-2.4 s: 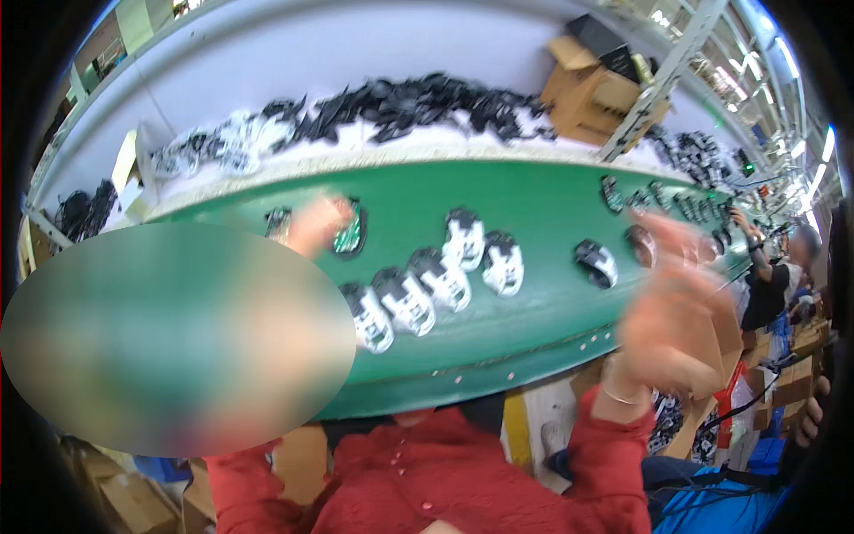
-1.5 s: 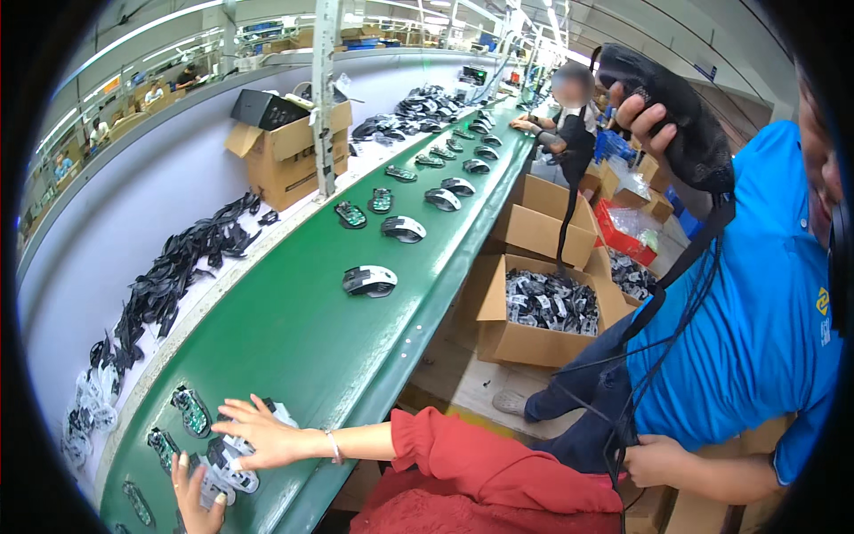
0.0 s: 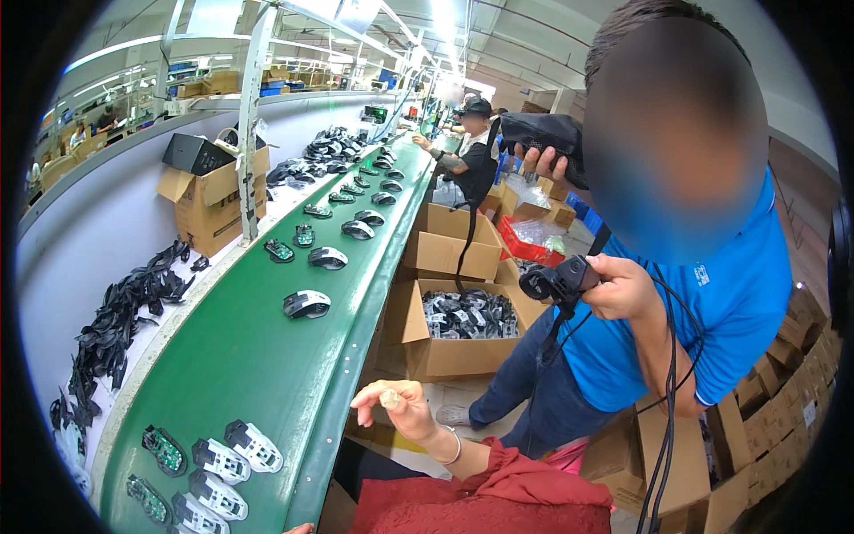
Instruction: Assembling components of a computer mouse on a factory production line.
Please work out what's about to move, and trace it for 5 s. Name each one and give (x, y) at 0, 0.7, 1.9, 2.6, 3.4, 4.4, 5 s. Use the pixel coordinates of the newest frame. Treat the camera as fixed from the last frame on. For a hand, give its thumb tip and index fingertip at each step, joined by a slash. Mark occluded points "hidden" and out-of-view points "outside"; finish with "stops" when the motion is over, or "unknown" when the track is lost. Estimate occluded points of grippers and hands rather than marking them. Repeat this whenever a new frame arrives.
black wrist camera with strap and cable: (558, 280) (443, 481) (343, 446) (309, 444) (332, 476) (315, 483) (308, 488)
left hand: outside/(308, 527) outside/(308, 527) (335, 433)/(334, 427) (279, 423)/(294, 419) (295, 465)/(314, 468) (304, 503)/(305, 495) (307, 500)/(304, 500)
right hand: (383, 395)/(357, 404) (427, 467)/(401, 497) (268, 414)/(275, 417) (318, 423)/(299, 413) (341, 461)/(315, 437) (340, 475)/(323, 474) (318, 479)/(308, 463)

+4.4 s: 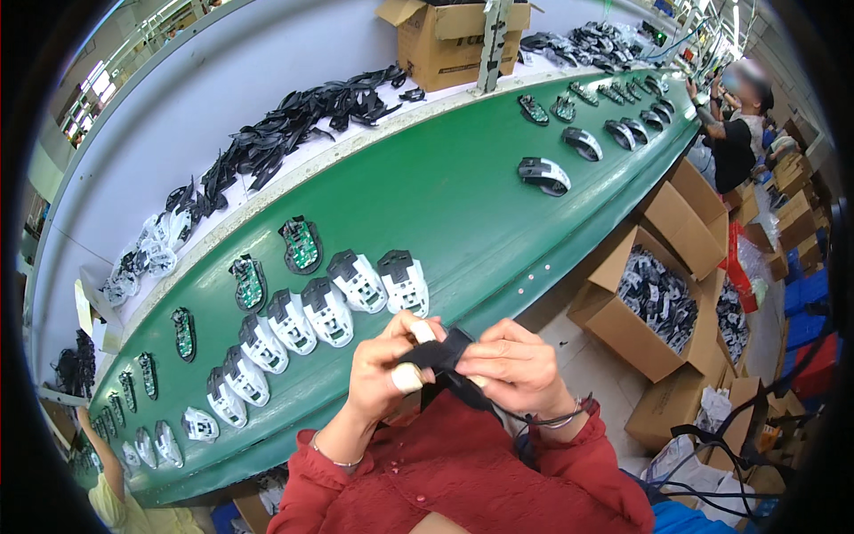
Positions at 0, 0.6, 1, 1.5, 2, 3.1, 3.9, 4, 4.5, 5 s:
black wrist camera with strap and cable: (451, 368) (438, 368) (424, 387) (413, 368) (405, 365) (433, 366) (365, 434) (363, 440) (351, 445) (351, 430)
left hand: (423, 385)/(429, 377) (425, 381)/(420, 378) (402, 373)/(393, 363) (382, 393)/(381, 383) (371, 355)/(389, 353) (353, 408)/(351, 385) (353, 446)/(365, 433) (348, 448)/(363, 429) (313, 440)/(327, 437) (319, 434)/(324, 430)
right hand: (483, 373)/(470, 365) (454, 364)/(457, 342) (448, 396)/(438, 369) (433, 354)/(439, 333) (422, 358)/(408, 334) (418, 326)/(397, 325) (381, 441)/(336, 400) (380, 440)/(327, 407) (365, 453)/(330, 384) (366, 446)/(344, 407)

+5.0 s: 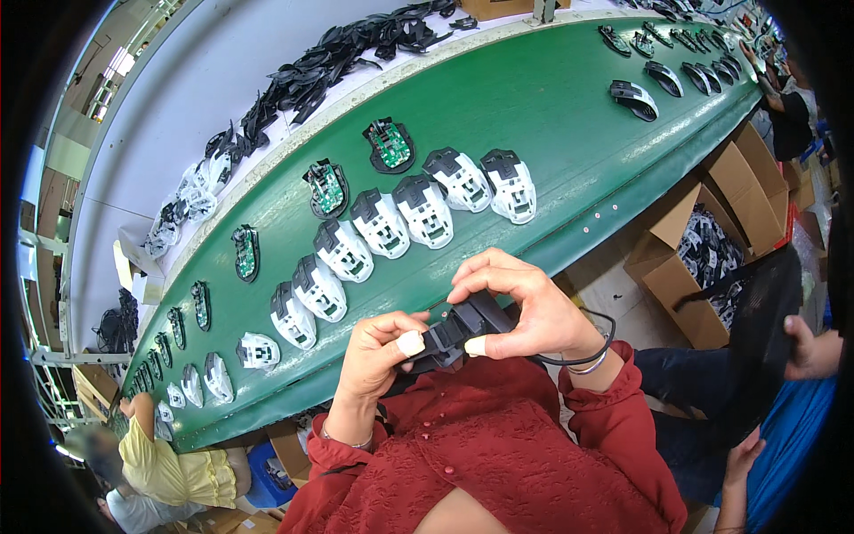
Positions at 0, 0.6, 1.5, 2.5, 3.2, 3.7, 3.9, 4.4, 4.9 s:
black wrist camera with strap and cable: (460, 331) (452, 343) (448, 384) (432, 375) (458, 342) (446, 394) (443, 402) (446, 413) (426, 401)
left hand: (418, 340)/(423, 336) (432, 348)/(440, 316) (423, 340)/(417, 324) (403, 337)/(426, 347) (458, 323)/(447, 315) (438, 395)/(420, 370) (434, 417)/(424, 385) (426, 422)/(400, 404) (369, 389)/(411, 346)
right hand: (479, 347)/(459, 300) (472, 340)/(455, 304) (471, 361)/(444, 349) (452, 335)/(424, 358) (450, 375)/(461, 350) (476, 391)/(470, 382) (466, 400)/(460, 392) (473, 379)/(496, 392) (471, 384)/(487, 399)

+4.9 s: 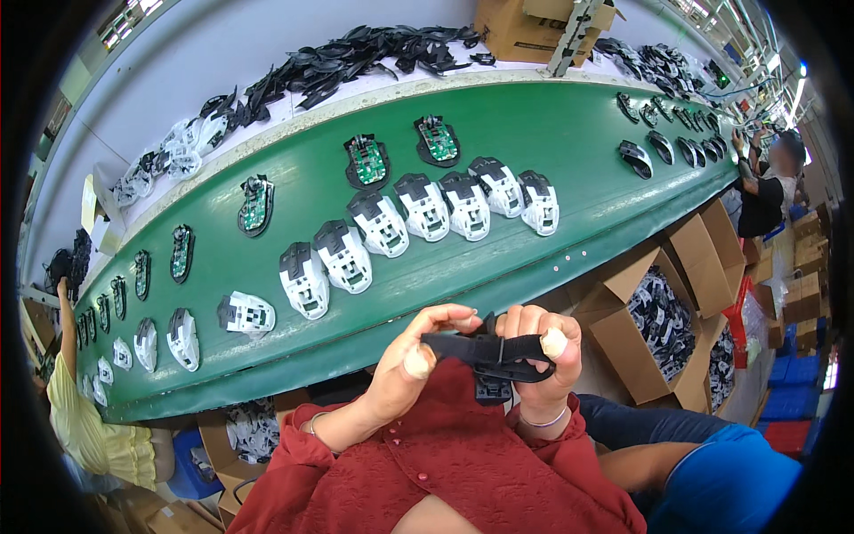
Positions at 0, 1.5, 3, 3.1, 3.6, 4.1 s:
black wrist camera with strap and cable: (491, 364) (213, 458) (414, 424) (421, 453) (474, 425) (451, 439)
left hand: (441, 347)/(467, 315) (141, 283)/(257, 342) (409, 306)/(407, 294) (374, 308)/(366, 296) (454, 395)/(460, 371) (477, 382)/(469, 378)
right hand: (547, 340)/(544, 364) (681, 208)/(679, 184) (399, 427)/(318, 302) (382, 429)/(288, 338) (380, 523)/(363, 506) (345, 498)/(359, 480)

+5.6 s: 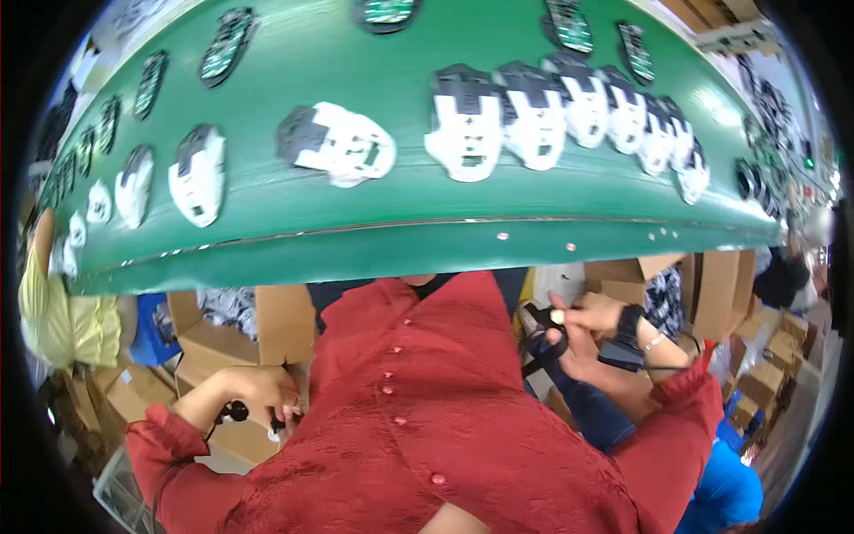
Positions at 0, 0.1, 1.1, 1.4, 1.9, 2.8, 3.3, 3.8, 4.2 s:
black wrist camera with strap and cable: (623, 343) (627, 348) (637, 327) (638, 325) (628, 316) (663, 327) (672, 339) (605, 403) (597, 398)
black wrist camera with strap and cable: (237, 411) (261, 411) (288, 402) (298, 409) (295, 373) (341, 336) (343, 350) (332, 336) (300, 340)
black waist belt with buckle: (544, 328) (548, 323) hidden hidden hidden (613, 315) (597, 306) (569, 308) (564, 304)
left hand: (296, 395)/(293, 398) (304, 400)/(300, 409) (298, 401)/(294, 394) (306, 393)/(303, 399) (312, 361)/(301, 367) (351, 392)/(338, 383) (353, 399)/(351, 387) (349, 398)/(345, 387) (334, 409)/(339, 398)
right hand: (557, 318)/(575, 313) (560, 319)/(561, 310) (575, 344)/(576, 332) (592, 339)/(589, 332) (580, 334)/(578, 323) (634, 314)/(638, 311) (619, 300)/(608, 277) (570, 345)/(572, 334) (566, 342)/(565, 340)

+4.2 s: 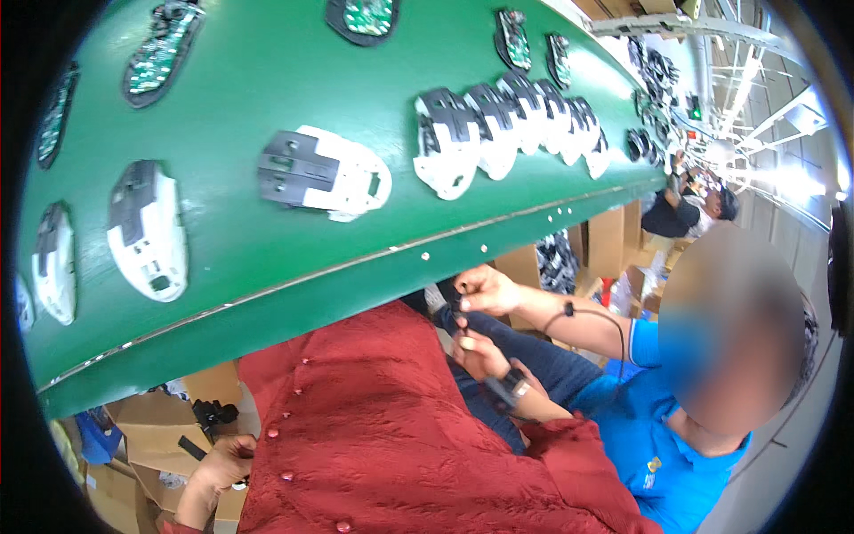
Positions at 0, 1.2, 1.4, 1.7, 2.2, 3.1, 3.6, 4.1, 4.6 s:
black wrist camera with strap and cable: (507, 388) (538, 356) (543, 351) (498, 379) (445, 358) (412, 355) (413, 354) (397, 343) (395, 346)
black wrist camera with strap and cable: (213, 415) (234, 491) (199, 500) (217, 413) (284, 382) (275, 333) stops
black waist belt with buckle: (451, 304) (536, 390) (509, 302) (454, 293) (365, 319) (330, 346) (321, 335) (293, 354) (292, 357)
left hand: (269, 465)/(269, 453) outside/(275, 528) (219, 495)/(217, 491) (202, 379)/(205, 376) (293, 347)/(293, 354) (261, 358)/(262, 327) (286, 365)/(273, 359) (283, 366)/(271, 356) (276, 365)/(275, 365)
right hand: (461, 342)/(460, 339) (497, 390)/(476, 381) (529, 296)/(523, 295) (462, 276)/(437, 277) (340, 348)/(346, 344) (321, 361)/(325, 356) (311, 353)/(318, 349) (307, 360)/(306, 344) (301, 365)/(304, 353)

